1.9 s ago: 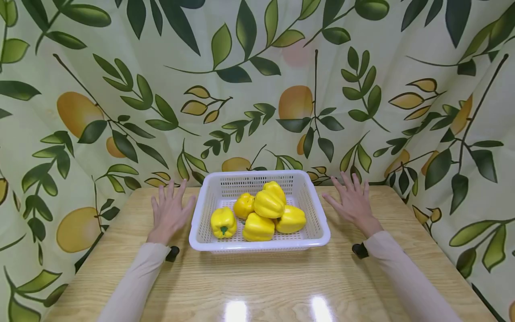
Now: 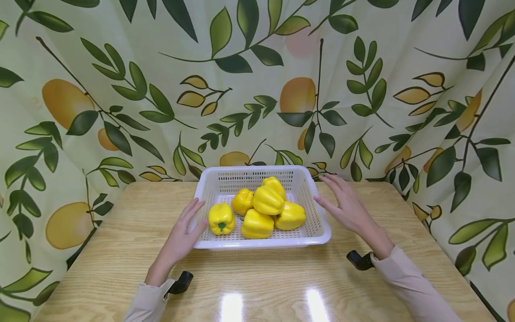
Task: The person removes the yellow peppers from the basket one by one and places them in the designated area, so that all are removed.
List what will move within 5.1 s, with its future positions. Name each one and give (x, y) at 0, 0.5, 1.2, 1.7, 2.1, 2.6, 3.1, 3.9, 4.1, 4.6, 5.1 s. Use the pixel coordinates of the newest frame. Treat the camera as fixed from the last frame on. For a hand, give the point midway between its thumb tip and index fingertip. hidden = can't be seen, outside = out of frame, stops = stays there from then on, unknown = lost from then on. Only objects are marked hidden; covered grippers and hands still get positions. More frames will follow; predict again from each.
yellow bell pepper: (268, 199) (268, 199) (268, 199) (268, 199) (268, 199) (268, 199) (266, 204) (263, 209) (263, 209) (264, 207) (271, 203)
right hand: (322, 187) (304, 189) (287, 195) (273, 199) (268, 200) (263, 200) (265, 200) (263, 204) (263, 205) (264, 204) (271, 199)

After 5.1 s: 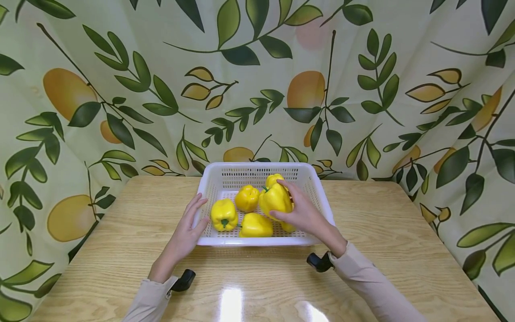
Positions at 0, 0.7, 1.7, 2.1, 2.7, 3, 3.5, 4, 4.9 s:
yellow bell pepper: (276, 201) (292, 195) (310, 189) (318, 186) (329, 184) (333, 183) (336, 182) stops
right hand: (276, 197) (293, 192) (312, 185) (322, 182) (334, 178) (338, 177) (341, 175) (343, 177) (342, 179)

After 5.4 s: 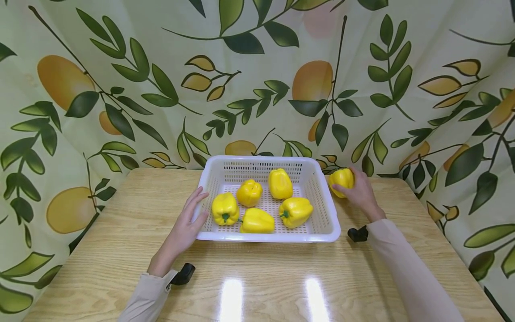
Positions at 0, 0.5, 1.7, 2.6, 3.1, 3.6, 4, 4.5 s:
right hand: (347, 177) (345, 177) (345, 178) (347, 177) (343, 178) (337, 182) (332, 185) (318, 193)

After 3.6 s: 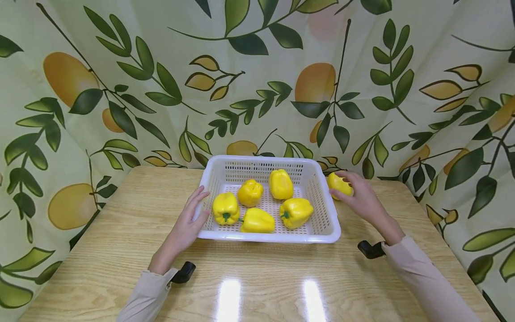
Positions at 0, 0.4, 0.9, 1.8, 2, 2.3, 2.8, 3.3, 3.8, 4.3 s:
right hand: (338, 184) (332, 186) (319, 193) (299, 206) (296, 209) (296, 213) (298, 214) (297, 216) (297, 208) (297, 203)

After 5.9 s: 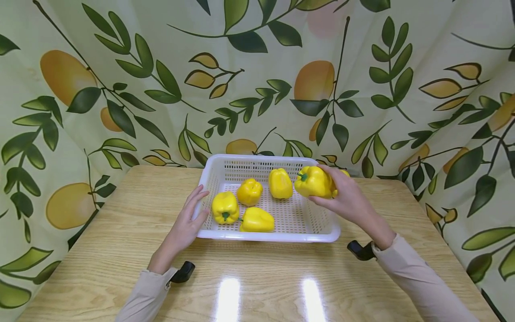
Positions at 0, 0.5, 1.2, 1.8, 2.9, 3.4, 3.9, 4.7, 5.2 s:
yellow bell pepper: (314, 182) (323, 181) (334, 179) (344, 177) (358, 177) (364, 179) (368, 179) (371, 180) (369, 184)
right hand: (319, 184) (328, 181) (339, 179) (349, 175) (364, 175) (371, 175) (376, 175) stops

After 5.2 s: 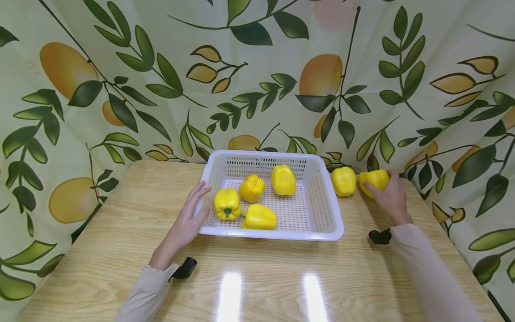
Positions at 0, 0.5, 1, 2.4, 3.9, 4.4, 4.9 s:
right hand: (382, 177) (380, 180) (381, 183) (383, 181) (358, 164) (340, 162) (325, 159)

